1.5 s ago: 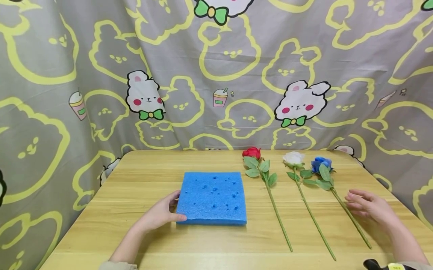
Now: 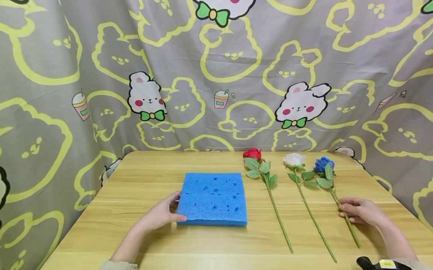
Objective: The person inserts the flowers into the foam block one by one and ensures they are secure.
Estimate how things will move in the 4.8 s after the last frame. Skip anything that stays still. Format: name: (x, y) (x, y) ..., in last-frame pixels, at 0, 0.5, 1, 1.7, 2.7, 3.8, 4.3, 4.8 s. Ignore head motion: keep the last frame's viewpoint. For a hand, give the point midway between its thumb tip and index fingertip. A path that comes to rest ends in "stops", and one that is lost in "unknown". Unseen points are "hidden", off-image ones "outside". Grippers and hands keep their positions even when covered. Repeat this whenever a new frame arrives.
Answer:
blue artificial rose: (330, 185) (328, 185) (333, 173) (324, 160) (267, 147) (215, 150) (202, 147) (187, 153)
right hand: (343, 207) (340, 208) (341, 201) (322, 186) (264, 175) (215, 175) (198, 168) (185, 174)

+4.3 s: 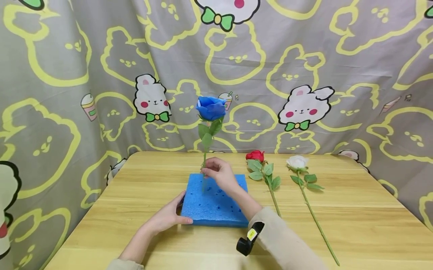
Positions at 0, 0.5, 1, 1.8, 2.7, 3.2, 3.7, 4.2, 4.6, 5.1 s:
blue artificial rose: (206, 148) (191, 153) (192, 154) (188, 160) stops
right hand: (202, 168) (189, 174) (189, 175) (187, 181) (188, 183) (192, 182) (212, 177) (241, 172) (263, 174) (280, 181)

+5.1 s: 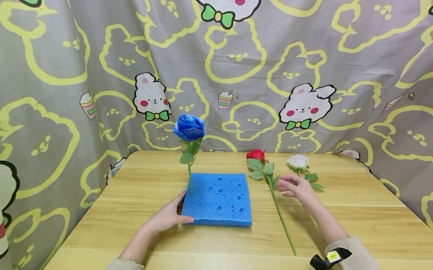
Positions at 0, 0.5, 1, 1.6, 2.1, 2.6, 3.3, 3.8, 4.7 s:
red artificial rose: (272, 189) (272, 189) (272, 189) (272, 190) (272, 190) (273, 184) (275, 173) (274, 155) (254, 136)
right hand: (281, 180) (284, 191) (279, 197) (276, 201) (277, 201) (277, 199) (275, 190) (269, 180) (248, 160)

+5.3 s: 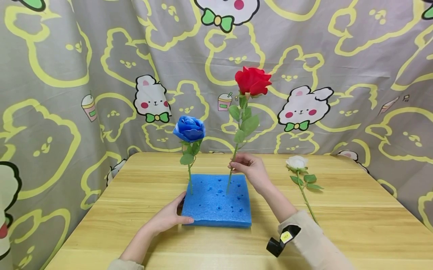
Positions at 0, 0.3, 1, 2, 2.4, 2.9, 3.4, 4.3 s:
red artificial rose: (239, 138) (235, 141) (231, 145) (228, 146) stops
right hand: (231, 163) (228, 165) (226, 168) (224, 172) (222, 175) (222, 177) (222, 177) (226, 177)

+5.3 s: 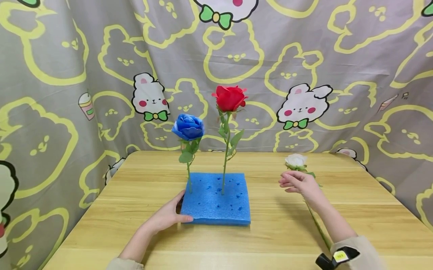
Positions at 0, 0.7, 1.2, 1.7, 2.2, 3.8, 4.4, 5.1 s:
white artificial rose: (298, 170) (298, 170) (298, 170) (305, 193) (306, 191) (298, 166) (293, 152) (278, 136)
right hand: (284, 177) (313, 190) (313, 201) (309, 203) (310, 201) (298, 186) (289, 171) (269, 163)

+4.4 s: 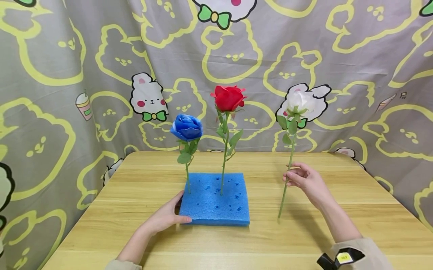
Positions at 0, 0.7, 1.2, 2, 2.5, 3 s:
white artificial rose: (292, 154) (278, 137) (262, 137) (255, 142) (253, 145) (250, 149)
right hand: (288, 171) (268, 163) (252, 162) (247, 168) (245, 171) (242, 174)

